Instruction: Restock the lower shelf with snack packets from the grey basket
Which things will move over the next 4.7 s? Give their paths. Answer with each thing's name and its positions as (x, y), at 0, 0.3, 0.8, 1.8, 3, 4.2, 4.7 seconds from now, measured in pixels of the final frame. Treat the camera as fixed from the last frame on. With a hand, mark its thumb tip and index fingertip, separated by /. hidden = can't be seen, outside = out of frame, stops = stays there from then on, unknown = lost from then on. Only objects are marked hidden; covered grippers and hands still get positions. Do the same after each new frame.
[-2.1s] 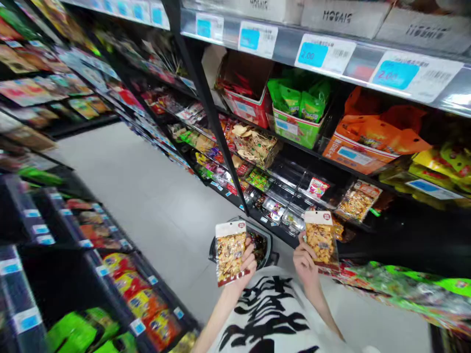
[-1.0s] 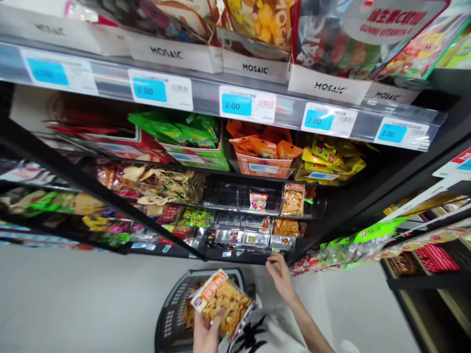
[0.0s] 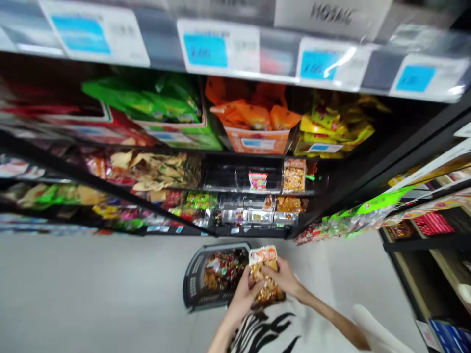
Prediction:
clear snack packet with orange-white header: (266, 275) (255, 276) (284, 229) (291, 177) hidden hidden hidden
left hand: (266, 282)/(260, 264) (264, 285)/(257, 263) (260, 278)/(256, 264) (260, 283)/(264, 275) outside (192, 298)/(177, 305) (200, 295)/(181, 302)
right hand: (264, 270)/(263, 264) (261, 269)/(262, 263) (288, 231)/(288, 227) (289, 185)/(305, 168) (240, 283)/(244, 282) (209, 278)/(211, 273) (206, 274)/(207, 265)

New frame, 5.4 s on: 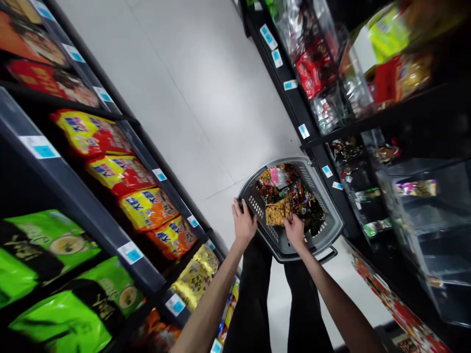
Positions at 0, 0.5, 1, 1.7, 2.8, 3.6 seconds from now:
pair of clear snack packets: (277, 212) (301, 299) hidden hidden hidden hidden
left hand: (259, 214)/(247, 199) outside/(293, 317) unknown
right hand: (285, 218)/(284, 219) outside unknown

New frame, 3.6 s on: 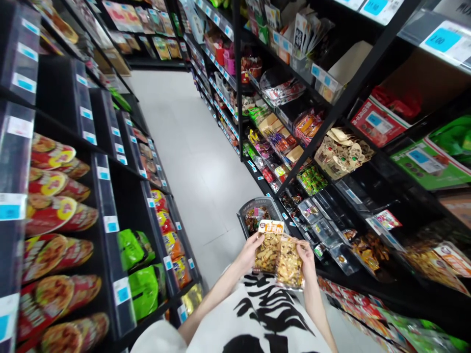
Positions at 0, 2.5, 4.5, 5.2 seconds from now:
right hand: (299, 245)/(295, 245) (301, 254)/(300, 249) (283, 257)/(280, 246) (281, 251)/(294, 237)

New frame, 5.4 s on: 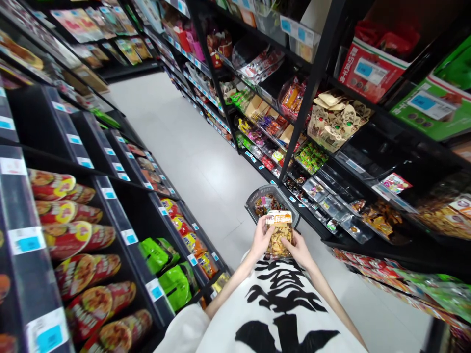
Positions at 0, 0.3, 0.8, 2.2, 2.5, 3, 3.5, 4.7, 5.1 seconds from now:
pair of clear snack packets: (279, 235) (280, 229) (275, 238) (286, 238) (277, 241) (280, 244) (284, 244) (285, 241) (283, 247)
left hand: (275, 226)/(271, 217) (289, 237)/(279, 216) (276, 231)/(278, 224) (280, 237)/(280, 222) (288, 240)/(278, 220) (289, 243)/(279, 221) (291, 246)/(283, 221) (282, 239)/(278, 218) (264, 227)/(277, 223)
right hand: (282, 239)/(280, 229) (282, 240)/(279, 227) (269, 255)/(277, 226) (298, 238)/(296, 231) (280, 252)/(281, 238) (290, 244)/(284, 235) (287, 235)/(284, 233) (294, 226)/(293, 222) (301, 229)/(298, 224)

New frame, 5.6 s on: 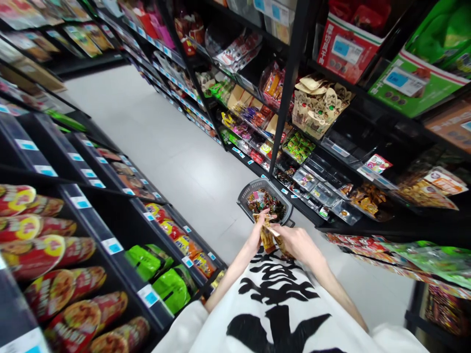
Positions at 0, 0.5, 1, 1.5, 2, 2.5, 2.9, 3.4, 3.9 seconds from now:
pair of clear snack packets: (274, 239) (281, 234) (283, 232) (277, 229) (284, 229) (293, 236) (301, 238) (344, 243) (431, 255)
left hand: (262, 212)/(269, 208) (286, 228)/(271, 203) (281, 229)/(275, 208) (278, 222)/(273, 216) (278, 228)/(278, 217) (287, 240)/(284, 225) (296, 239)/(289, 222) (331, 241)/(333, 231) (422, 234)/(427, 236)
right hand: (283, 236)/(272, 229) (288, 218)/(281, 211) (290, 221)/(285, 211) (292, 213)/(283, 211) (290, 216)/(289, 210) (292, 228)/(294, 223) (303, 241)/(305, 226) (347, 255)/(343, 236) (438, 259)/(429, 249)

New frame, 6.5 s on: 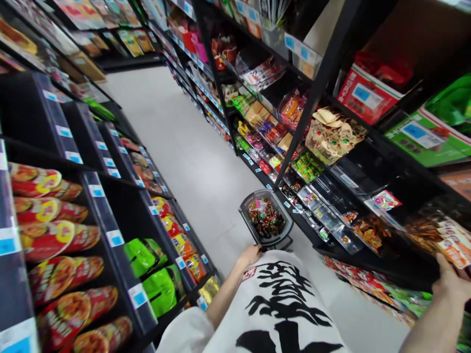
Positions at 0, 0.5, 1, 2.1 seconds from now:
pair of clear snack packets: (450, 241) (442, 235) (434, 228) (421, 231)

